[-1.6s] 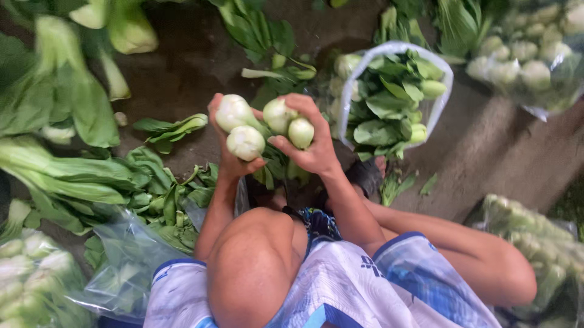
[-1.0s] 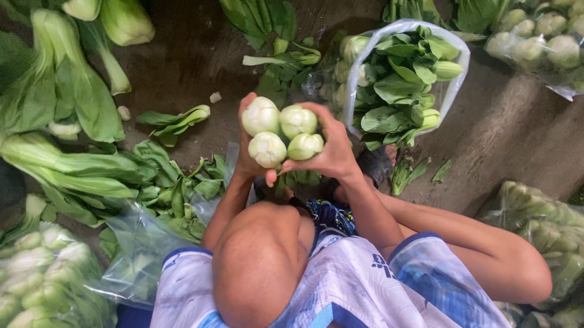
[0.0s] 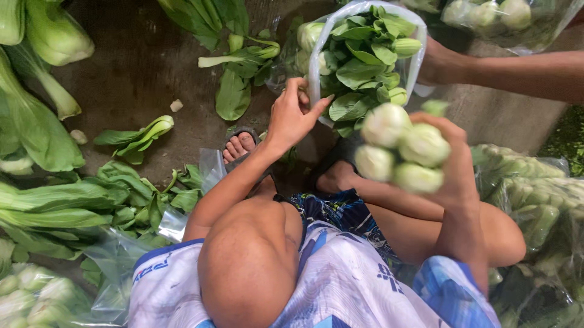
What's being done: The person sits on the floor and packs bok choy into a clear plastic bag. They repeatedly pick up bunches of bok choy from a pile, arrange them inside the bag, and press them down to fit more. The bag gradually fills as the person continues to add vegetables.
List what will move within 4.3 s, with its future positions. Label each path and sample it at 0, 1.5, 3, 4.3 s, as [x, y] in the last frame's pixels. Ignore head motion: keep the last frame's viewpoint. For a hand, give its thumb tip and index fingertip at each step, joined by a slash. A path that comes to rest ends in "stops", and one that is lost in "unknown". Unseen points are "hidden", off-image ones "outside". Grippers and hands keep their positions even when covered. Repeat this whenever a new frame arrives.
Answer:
bunch of four bok choy: [401, 148] [344, 103] [356, 84] [374, 68]
left hand: [323, 99]/[302, 85] [325, 99]/[320, 112] outside [365, 56]/[388, 19]
right hand: [390, 180]/[418, 128] [341, 117]/[339, 79] [333, 70]/[353, 8] [388, 21]/[386, 5]

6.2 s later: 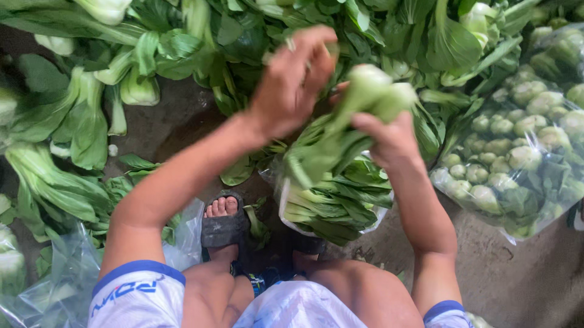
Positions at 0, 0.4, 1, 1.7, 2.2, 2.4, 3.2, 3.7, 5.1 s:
bunch of four large bok choy: [351, 118] [454, 132] [417, 112] [451, 163] [451, 203] [417, 193] [373, 223] [347, 254] [338, 218]
left hand: [317, 58]/[316, 28] [276, 47]/[272, 19] [442, 148]/[424, 74] [299, 57]/[284, 10] [341, 94]/[337, 47] [383, 169]/[384, 79] [350, 236]/[360, 165] [331, 266]/[343, 212] [347, 256]/[369, 219]
right hand: [358, 119]/[361, 72] [544, 145]/[488, 97] [442, 142]/[438, 84] [496, 191]/[505, 127] [419, 223]/[504, 149] [373, 206]/[453, 139] [406, 272]/[403, 179] [387, 302]/[371, 212] [362, 218]/[366, 218]

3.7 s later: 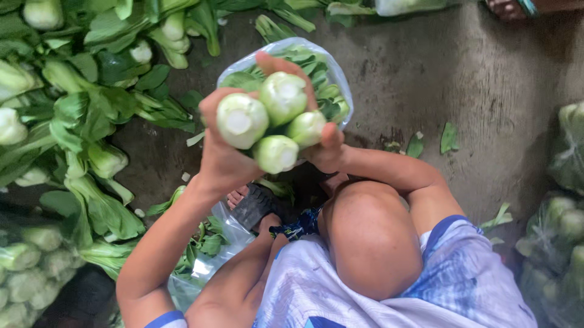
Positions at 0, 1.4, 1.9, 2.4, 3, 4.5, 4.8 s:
clear plastic bag with rolled rim: [287, 96] [287, 103] [293, 101] [291, 97] [289, 85] [261, 76] [261, 76]
bunch of four large bok choy: [272, 120] [296, 103] [292, 100] [292, 99] [285, 77] stops
bunch of four bok choy: hidden hidden hidden hidden hidden [119, 52] [176, 116]
left hand: [297, 147]/[237, 85] [345, 131]/[327, 79] [333, 100]/[301, 30] [338, 73]/[317, 35] [268, 28]/[260, 17] [197, 81]/[140, 41] [181, 109]/[151, 89]
right hand: [338, 131]/[277, 63] [341, 87]/[348, 85] [339, 53]/[328, 59] [341, 35]/[355, 43] [341, 60]/[340, 28] [185, 52]/[181, 24] outside

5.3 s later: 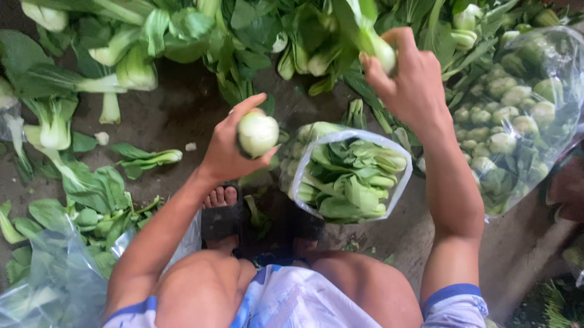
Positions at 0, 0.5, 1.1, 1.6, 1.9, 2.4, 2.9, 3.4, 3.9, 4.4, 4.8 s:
bunch of four bok choy: [258, 137] [271, 145] [247, 180] [239, 164] [245, 159] [250, 148] [268, 135] [297, 143] [281, 159] [352, 179] [446, 244]
left hand: [274, 149]/[261, 98] [283, 164]/[278, 101] [210, 163]/[259, 123] [200, 143]/[240, 106] [218, 139]/[246, 106] [220, 145]/[232, 93] [285, 162]/[240, 90] [283, 185]/[229, 99] [290, 224]/[256, 117] [332, 271]/[351, 154] [332, 151]/[322, 125]
right hand: [368, 58]/[386, 43] [295, 141]/[301, 102] [332, 77]/[311, 44] [361, 72]/[372, 34] [316, 65]/[288, 62] [324, 61]/[327, 34] [275, 179]/[284, 99] [300, 181]/[328, 81] [293, 205]/[304, 109] [339, 210]/[383, 100] [445, 287]/[533, 203]

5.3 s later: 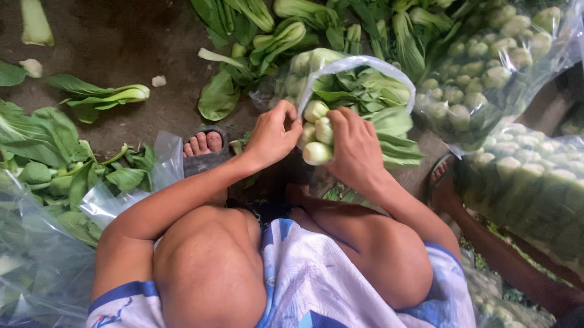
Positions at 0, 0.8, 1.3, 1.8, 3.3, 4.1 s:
clear plastic bag with rolled rim: [347, 102] [350, 110] [341, 114] [347, 121] [333, 127] [316, 122]
bunch of four bok choy: [351, 135] [350, 142] [384, 139] [354, 133] [321, 148] [317, 118]
left hand: [302, 121]/[294, 117] [311, 114]/[309, 126] [352, 71]/[333, 73] [345, 60]/[339, 67] [348, 112]/[375, 92] [328, 166]/[359, 158]
right hand: [320, 152]/[332, 108] [313, 161]/[323, 110] [381, 167]/[399, 98] [334, 121]/[360, 81] [376, 94]/[386, 84] [356, 171]/[357, 164]

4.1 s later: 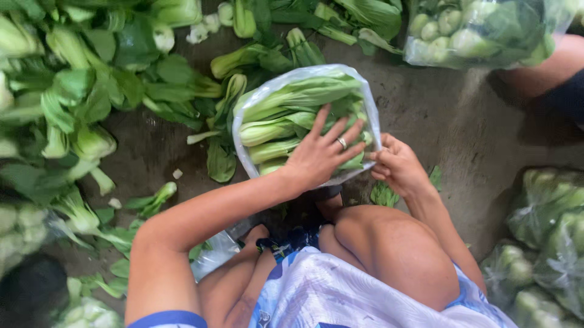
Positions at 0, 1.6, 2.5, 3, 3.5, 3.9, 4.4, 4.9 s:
bunch of four bok choy: [301, 123] [311, 131] stops
bunch of small bok choy: hidden [236, 0] outside outside outside [386, 19] [339, 69] [318, 96]
pair of bok choy heads: hidden [125, 68] [232, 79] [202, 59] [151, 37] [158, 39] [159, 29] [252, 94]
left hand: [332, 165]/[362, 142] [153, 67]/[131, 58] [248, 82]/[230, 68] [211, 67]/[197, 60] [156, 33]/[141, 30] [167, 44]/[124, 19] [172, 32]/outside [290, 132]/[286, 46]
right hand: [371, 154]/[372, 145] [246, 16]/outside outside outside outside [434, 13]/outside [338, 96]/outside [311, 128]/[315, 31]

